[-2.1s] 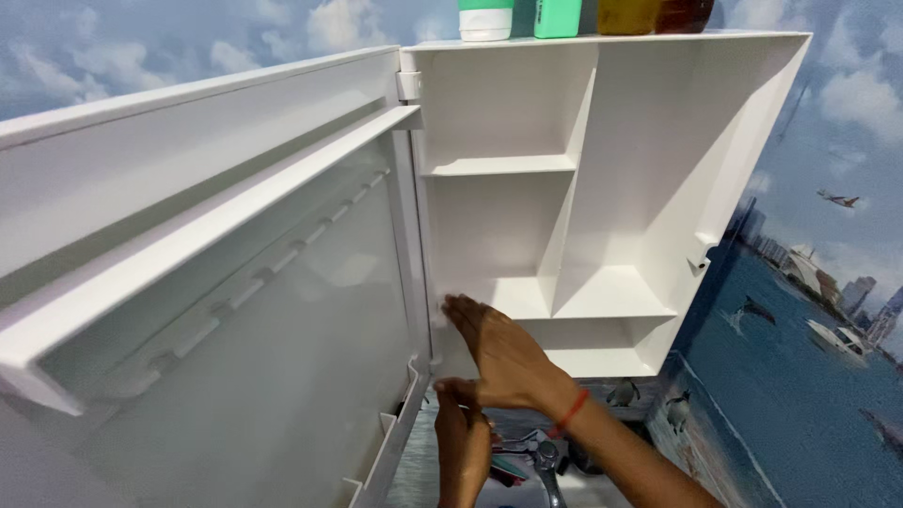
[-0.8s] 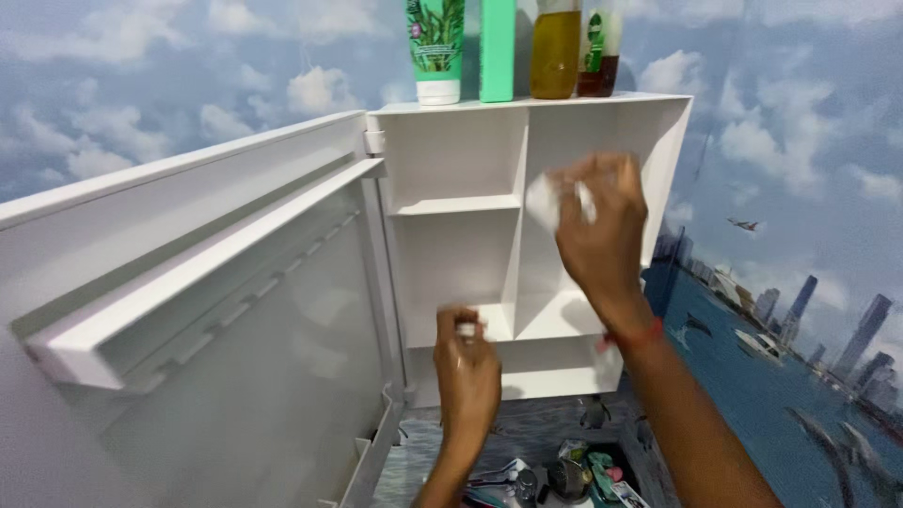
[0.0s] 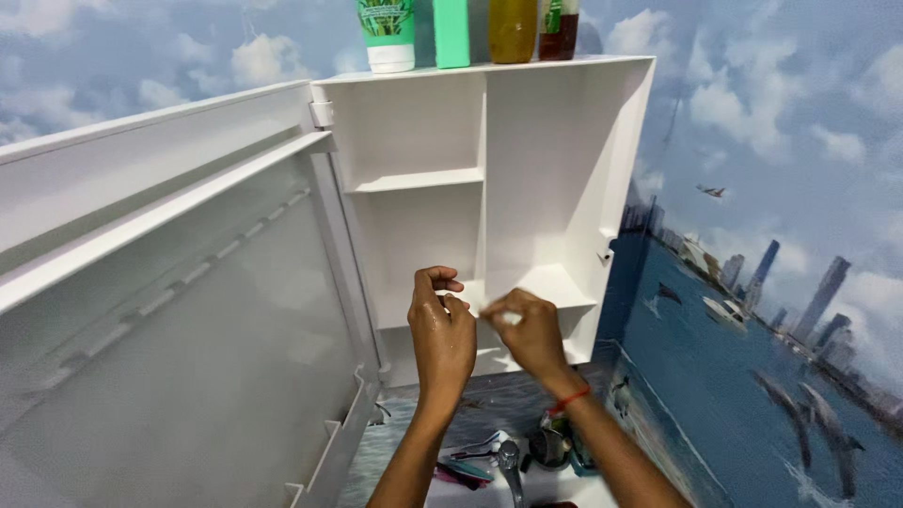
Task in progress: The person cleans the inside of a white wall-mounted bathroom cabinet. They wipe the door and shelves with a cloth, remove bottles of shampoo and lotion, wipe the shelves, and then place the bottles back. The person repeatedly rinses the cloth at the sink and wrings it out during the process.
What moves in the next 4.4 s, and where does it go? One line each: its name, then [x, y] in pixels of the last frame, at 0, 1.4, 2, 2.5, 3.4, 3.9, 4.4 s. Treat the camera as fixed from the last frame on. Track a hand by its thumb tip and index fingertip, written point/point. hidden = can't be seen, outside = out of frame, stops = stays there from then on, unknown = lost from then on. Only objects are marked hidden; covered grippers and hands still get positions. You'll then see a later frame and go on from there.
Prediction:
small white cleaning cloth: [497, 313] [534, 279] [505, 308] [500, 309] [492, 310] hidden hidden
left hand: [447, 301]/[452, 277] [467, 337]/[477, 316] stops
right hand: [486, 313]/[484, 311] [545, 286]/[528, 281] [505, 309]/[504, 296] [492, 287]/[489, 280] [503, 309]/[494, 306] [527, 288]/[528, 278] [570, 305]/[563, 301]

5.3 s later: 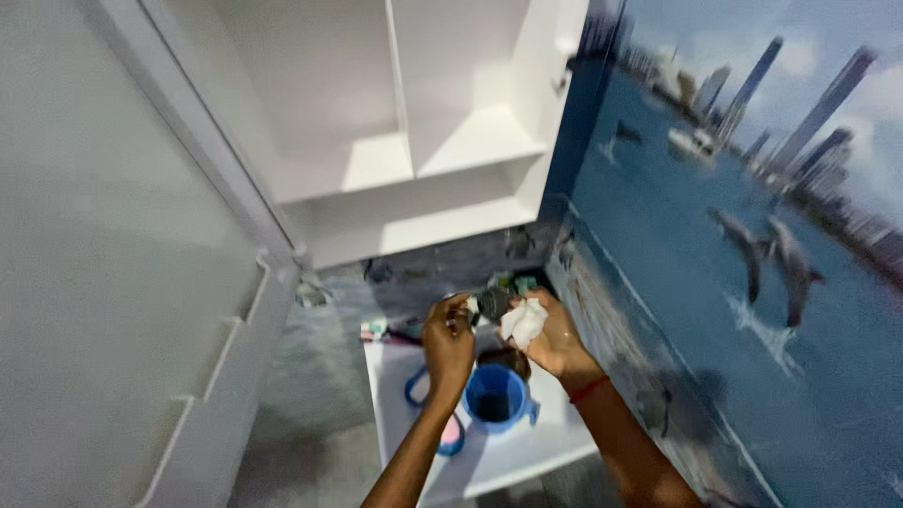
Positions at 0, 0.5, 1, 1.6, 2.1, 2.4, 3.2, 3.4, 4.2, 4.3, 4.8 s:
small white cleaning cloth: [522, 322] [487, 330] [482, 337] [462, 235] [424, 51] outside [405, 15] outside outside outside outside
left hand: [460, 310]/[463, 296] [474, 325]/[490, 332] [465, 326]/[473, 334] [469, 288]/[465, 273] [347, 2]/outside outside outside outside outside outside outside
right hand: [511, 299]/[501, 292] [491, 311]/[504, 343] [484, 333]/[491, 346] [485, 328]/[494, 310] [407, 83]/[400, 102] outside [417, 28]/[397, 23] outside outside outside outside

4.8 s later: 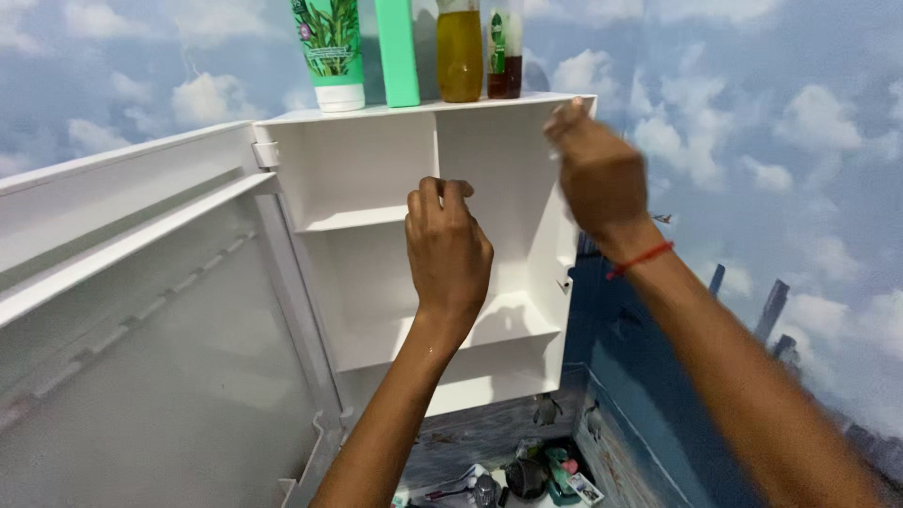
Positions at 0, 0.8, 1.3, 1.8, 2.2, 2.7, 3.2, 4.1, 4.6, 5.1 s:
small white cleaning cloth: [555, 144] hidden hidden hidden hidden hidden hidden hidden hidden [508, 277]
left hand: [459, 216]/[467, 193] [462, 254]/[469, 235] [453, 267]/[458, 250] [433, 256]/[436, 204] [433, 253]/[437, 210] [433, 238]/[436, 210] [432, 242]/[440, 212] [434, 243]/[441, 212] [438, 238]/[443, 214] [436, 260]/[440, 232]
right hand: [568, 138]/[556, 121] [523, 207]/[553, 160] [522, 248]/[516, 226] [509, 185]/[509, 183] [497, 189]/[497, 178] [446, 182]/[450, 182] [501, 300]/[491, 294] [478, 300]/[491, 295] [452, 185]/[446, 168] [485, 316]/[495, 309]

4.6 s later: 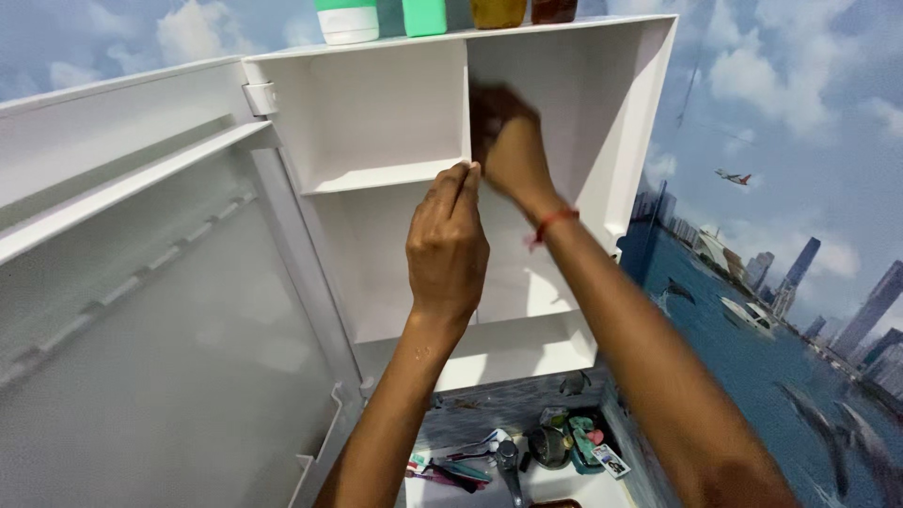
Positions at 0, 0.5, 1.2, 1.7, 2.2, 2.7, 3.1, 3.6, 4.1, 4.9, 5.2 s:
small white cleaning cloth: hidden [537, 238] [536, 297] [535, 336] [480, 350] [424, 365] [378, 377] [392, 379] hidden hidden hidden
left hand: [462, 193]/[468, 164] [459, 218]/[465, 186] [467, 410]/[466, 385] [433, 420]/[434, 399] [419, 426]/[419, 406] [404, 438]/[408, 423] [399, 443]/[406, 430] [394, 435]/[402, 426] [407, 429]/[414, 420] [444, 433]/[449, 422] [426, 461]/[430, 447]
right hand: [478, 131]/[472, 111] [510, 282]/[521, 273] [496, 351]/[520, 349] [493, 364]/[529, 334] [400, 363]/[408, 337] [398, 358]/[384, 342] [395, 366]/[377, 359] [419, 393]/[405, 383] [391, 355]/[392, 344] [475, 396]/[506, 330] [406, 416]/[409, 340]

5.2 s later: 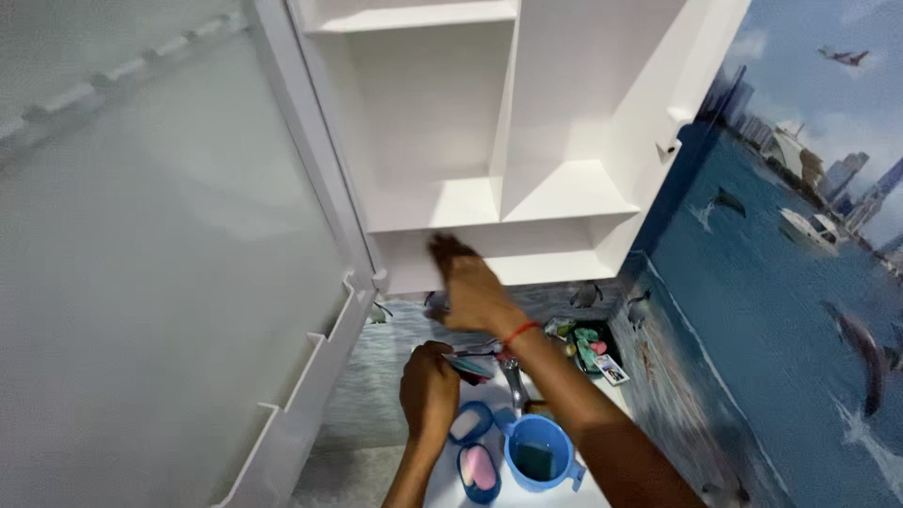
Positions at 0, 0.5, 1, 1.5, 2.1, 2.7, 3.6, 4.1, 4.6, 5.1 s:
small white cleaning cloth: hidden [489, 350] [546, 399] hidden hidden [547, 371] [557, 262] hidden hidden hidden
left hand: [442, 361]/[446, 348] [469, 352]/[489, 348] [527, 374]/[554, 387] [533, 361]/[541, 360] [539, 360]/[543, 365] [528, 350]/[523, 354] [507, 339]/[513, 325] [471, 336]/[480, 315] [443, 347]/[453, 336] [423, 358]/[432, 343]
right hand: [423, 316]/[430, 241] [514, 358]/[493, 341] [554, 397]/[541, 365] [580, 404]/[564, 389] [556, 369]/[547, 392] [558, 346]/[558, 373] [558, 266]/[561, 253] [492, 243]/[540, 218] [412, 269]/[411, 262] [404, 240]/[400, 235]

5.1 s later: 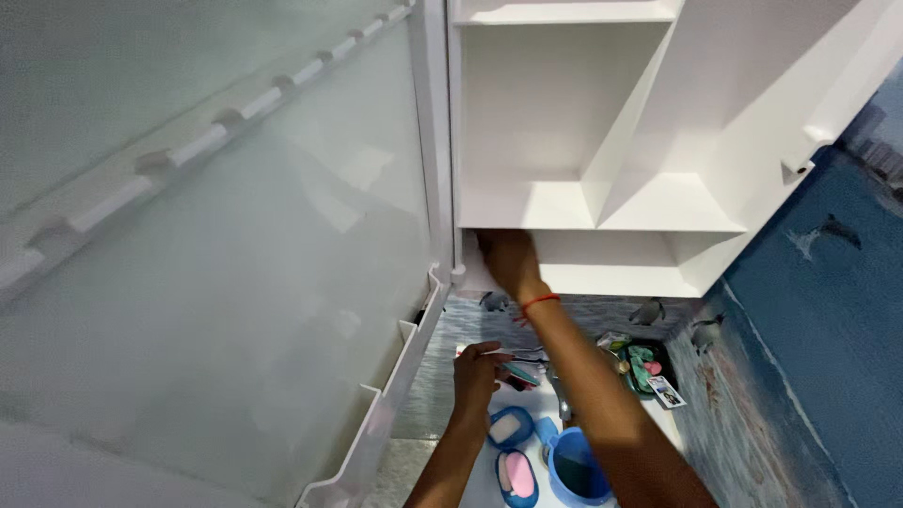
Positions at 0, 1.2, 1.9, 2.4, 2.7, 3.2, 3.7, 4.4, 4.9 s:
small white cleaning cloth: hidden hidden hidden [676, 287] [612, 316] [586, 278] [684, 169] [606, 243] [549, 201]
left hand: [491, 358]/[499, 344] [534, 363]/[544, 351] [480, 362]/[488, 357] [534, 364]/[543, 350] [529, 374]/[538, 358] [542, 349]/[549, 337] [606, 298]/[618, 288] [555, 305]/[564, 292] [510, 297]/[521, 285]
right hand: [486, 238]/[481, 233] [764, 303]/[701, 256] [528, 281]/[487, 263] [683, 324]/[686, 282] [624, 329]/[626, 284] [605, 295]/[596, 272] [643, 201]/[666, 179] [633, 237]/[613, 218] [561, 231]/[561, 234]

